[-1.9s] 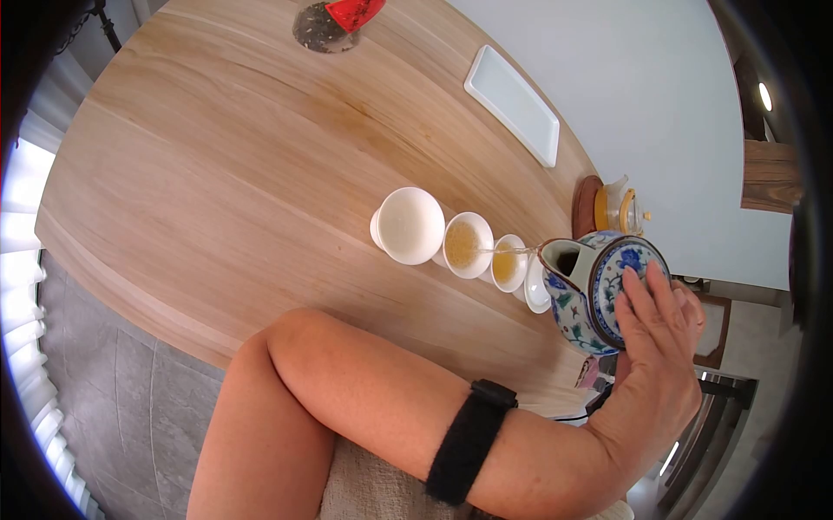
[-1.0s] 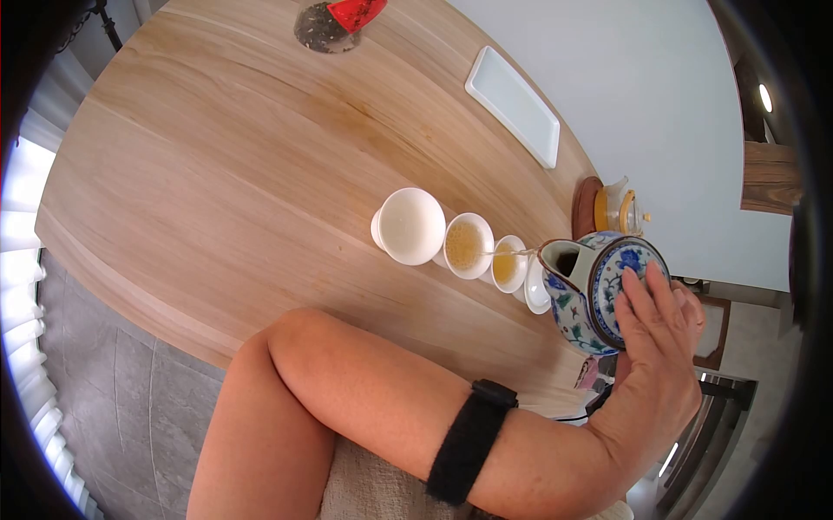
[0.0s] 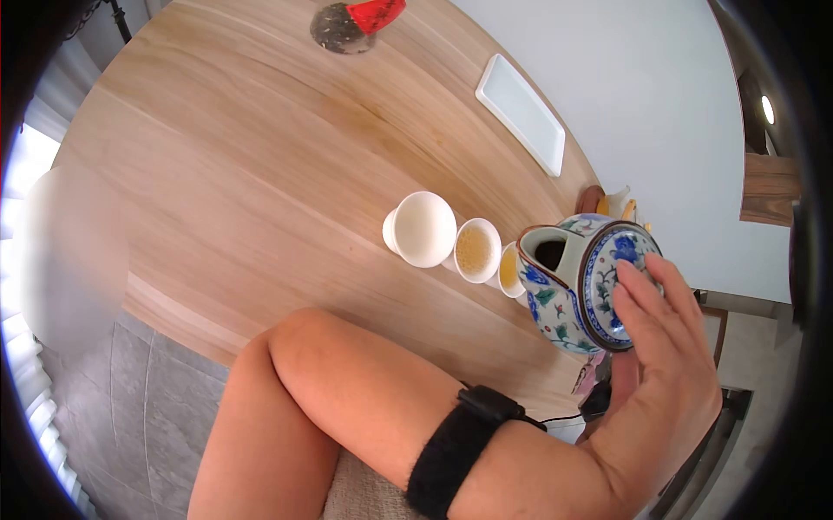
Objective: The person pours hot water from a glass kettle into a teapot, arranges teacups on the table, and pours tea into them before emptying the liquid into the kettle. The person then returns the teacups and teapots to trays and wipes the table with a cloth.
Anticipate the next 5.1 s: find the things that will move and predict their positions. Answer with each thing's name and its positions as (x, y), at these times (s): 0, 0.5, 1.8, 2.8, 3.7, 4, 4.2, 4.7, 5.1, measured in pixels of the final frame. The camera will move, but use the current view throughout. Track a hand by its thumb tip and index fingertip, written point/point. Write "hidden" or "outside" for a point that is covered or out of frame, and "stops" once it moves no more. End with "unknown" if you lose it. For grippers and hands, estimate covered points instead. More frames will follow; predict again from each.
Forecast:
blue floral porcelain teapot: (586, 283) (597, 269) (619, 265) (626, 267) (640, 250) (651, 257) (656, 261) (645, 260) (641, 254)
left hand: (671, 322)/(668, 269) (677, 307)/(671, 250) (673, 304)/(673, 239) (672, 289)/(672, 229) (665, 328)/(696, 262) (662, 333)/(695, 273) (664, 333)/(697, 273) (660, 341)/(694, 273) (659, 347)/(700, 270)
right hand: (651, 295)/(656, 251) (617, 270)/(637, 222) (598, 267)/(630, 187) (665, 308)/(660, 266) (697, 265)/(700, 306) (701, 271)/(700, 312) (701, 270)/(702, 312) (700, 270)/(703, 310) (700, 267)/(706, 306)

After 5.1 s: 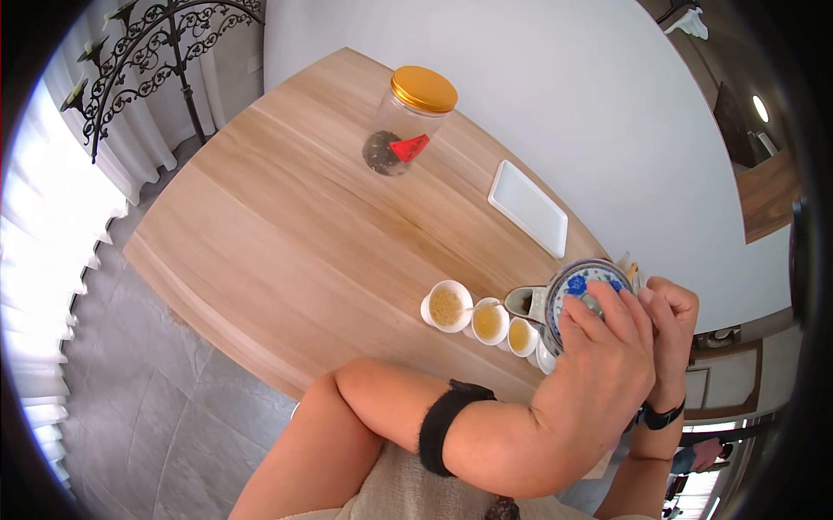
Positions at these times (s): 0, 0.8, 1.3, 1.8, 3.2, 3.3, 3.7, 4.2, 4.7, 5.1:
blue floral porcelain teapot: (573, 294) (572, 290) (552, 304) (544, 398) (503, 412) stops
left hand: (603, 356)/(616, 292) (602, 344)/(613, 289) (596, 347)/(608, 296) (575, 446)/(598, 416) (531, 436)/(549, 417) (500, 411)/(496, 408) (407, 408)/(389, 427) (404, 401)/(406, 396) (421, 412)/(397, 422) (419, 413)/(397, 420)
right hand: (640, 294)/(657, 323) (643, 289)/(657, 320) (620, 304)/(626, 335) (597, 406)/(592, 427) (564, 411)/(559, 426) (567, 414)/(561, 434) (550, 423)/(544, 444) stops

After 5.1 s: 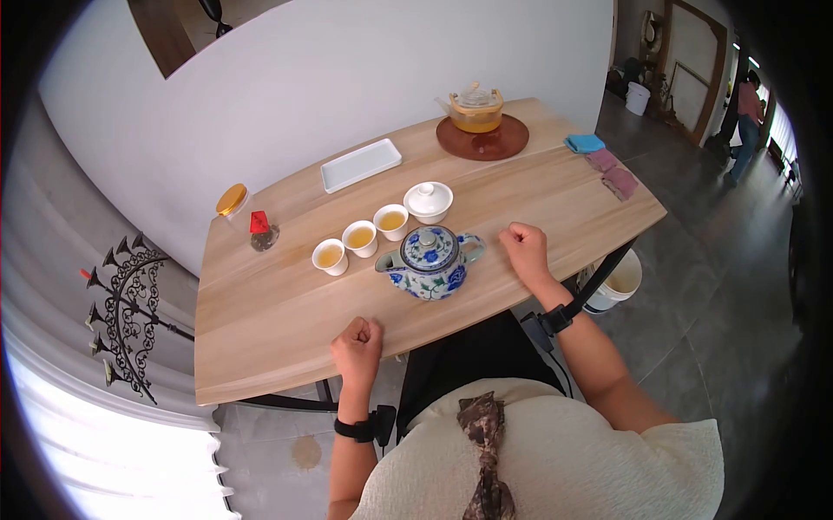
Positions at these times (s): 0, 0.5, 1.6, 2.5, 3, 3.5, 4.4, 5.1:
blue floral porcelain teapot: (429, 264) (429, 264) (432, 263) (504, 160) (491, 131) stops
left hand: (373, 320)/(368, 339) (375, 324)/(371, 340) (386, 303)/(372, 281) (463, 166)/(454, 172) (468, 129)/(460, 134) (468, 131)/(461, 136) (472, 132)/(460, 124) (473, 134)/(460, 124)
right hand: (502, 234)/(519, 246) (450, 226)/(459, 220) (474, 245)/(466, 234) (541, 141)/(535, 133) (519, 122)/(515, 115) (515, 127)/(511, 121) (495, 111)/(497, 108) (493, 108)/(498, 107)

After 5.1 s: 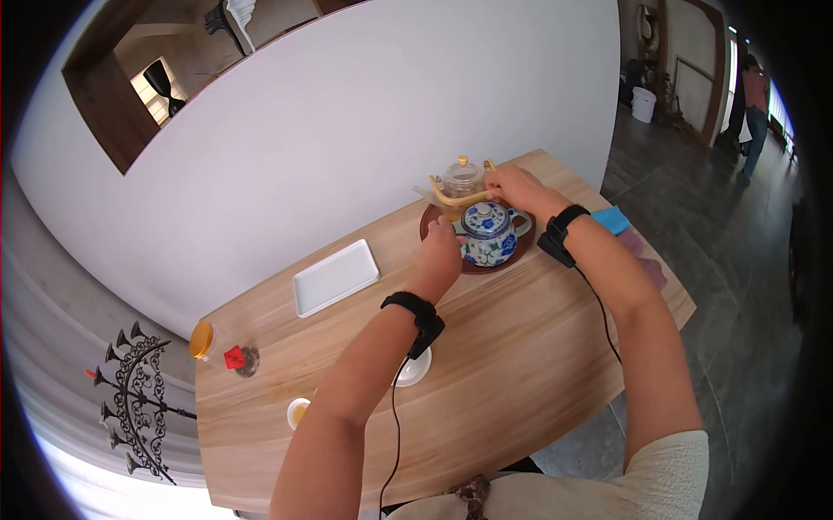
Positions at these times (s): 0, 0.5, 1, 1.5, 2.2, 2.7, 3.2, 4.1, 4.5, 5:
glass kettle with bamboo handle: (463, 187) (462, 192) (466, 189) (455, 175) (511, 224) (403, 478) (341, 480) (360, 467) (371, 464) (371, 464)
glass kettle lid with wooden knob: (463, 169) (463, 169) (463, 169) (451, 149) (503, 174) (402, 470) (336, 480) (349, 464) (343, 444) (490, 348)
left hand: (464, 241)/(447, 228) (464, 240)/(447, 230) (455, 249)/(448, 230) (456, 248)/(445, 228) (438, 323)/(414, 316) (356, 505)/(340, 456) (310, 482)/(317, 467) (322, 472)/(327, 457) (324, 470)/(329, 457) (321, 470)/(331, 462)
right hand: (490, 196)/(498, 193) (483, 175)/(485, 169) (467, 148)/(469, 145) (457, 126)/(456, 117) (507, 104)/(523, 95) (419, 455)/(414, 446) (350, 474)/(342, 467) (376, 507)/(365, 496) (368, 459)/(347, 444) (495, 342)/(497, 336)

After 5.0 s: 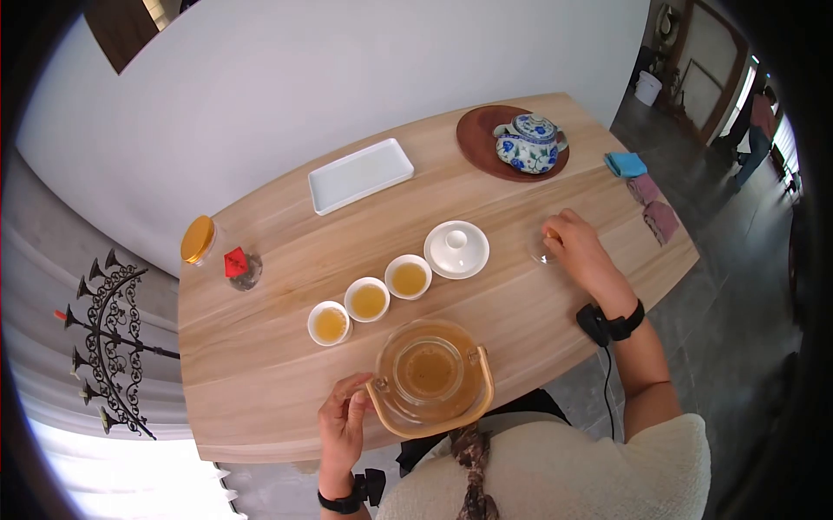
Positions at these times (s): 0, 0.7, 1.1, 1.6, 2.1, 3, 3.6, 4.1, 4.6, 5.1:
white gaiwan lid: (457, 246) (454, 246) (576, 191) (581, 223) stops
white gaiwan bowl: (457, 255) (457, 255) (457, 255) (457, 255) (457, 255) (456, 248) (455, 248) (458, 246) (459, 283) (443, 325)
small white teacup: (329, 324) (329, 324) (329, 324) (329, 324) (329, 324) (329, 324) (329, 323) (324, 329) (323, 353) (357, 358)
left hand: (360, 392)/(370, 381) (362, 394)/(371, 385) (363, 394)/(372, 384) (363, 394)/(372, 385) (363, 394)/(372, 385) (317, 369)/(297, 342) (352, 347)/(324, 305) (347, 345)/(325, 315) (354, 377)/(324, 327) (361, 387)/(345, 322)
right hand: (550, 239)/(551, 234) (466, 252)/(456, 232) (581, 195)/(584, 179) (587, 224)/(589, 206) (544, 237)/(539, 225) (482, 241)/(481, 247) (461, 287)/(457, 210) (460, 280)/(459, 223) (472, 323)/(455, 243) (456, 353)/(435, 284)

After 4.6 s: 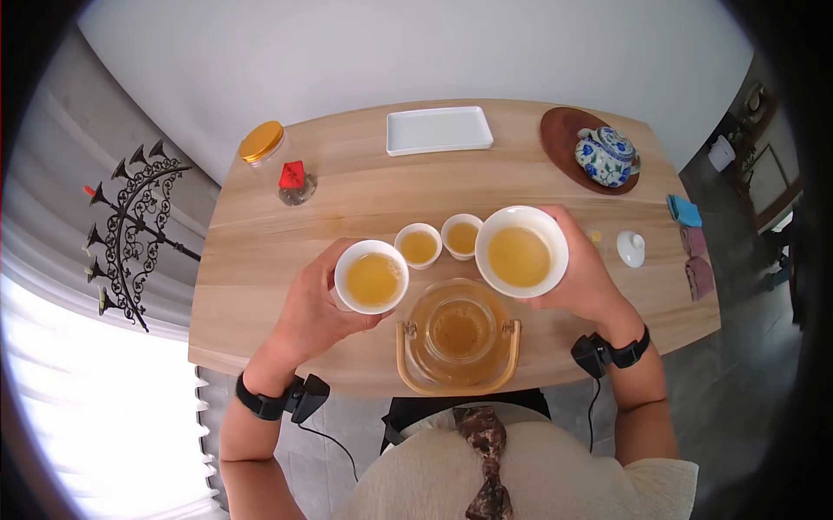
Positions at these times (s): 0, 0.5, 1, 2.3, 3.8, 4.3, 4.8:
white gaiwan bowl: (521, 252) (495, 288) (495, 292) (503, 325) (463, 109) (469, 116) (482, 106)
small white teacup: (371, 277) (408, 290) (429, 286) (452, 307) (368, 180) (364, 179) (391, 140)
left hand: (391, 311)/(377, 253) (397, 322)/(408, 250) (415, 303)/(430, 240) (427, 304)/(490, 298) (386, 214)/(374, 174) (381, 212)/(369, 174) (398, 160)/(377, 132)
right hand: (519, 295)/(528, 214) (498, 318)/(503, 242) (491, 312)/(496, 245) (495, 325)/(483, 312) (455, 128)/(479, 97) (460, 138)/(488, 106) (500, 220)/(504, 176)

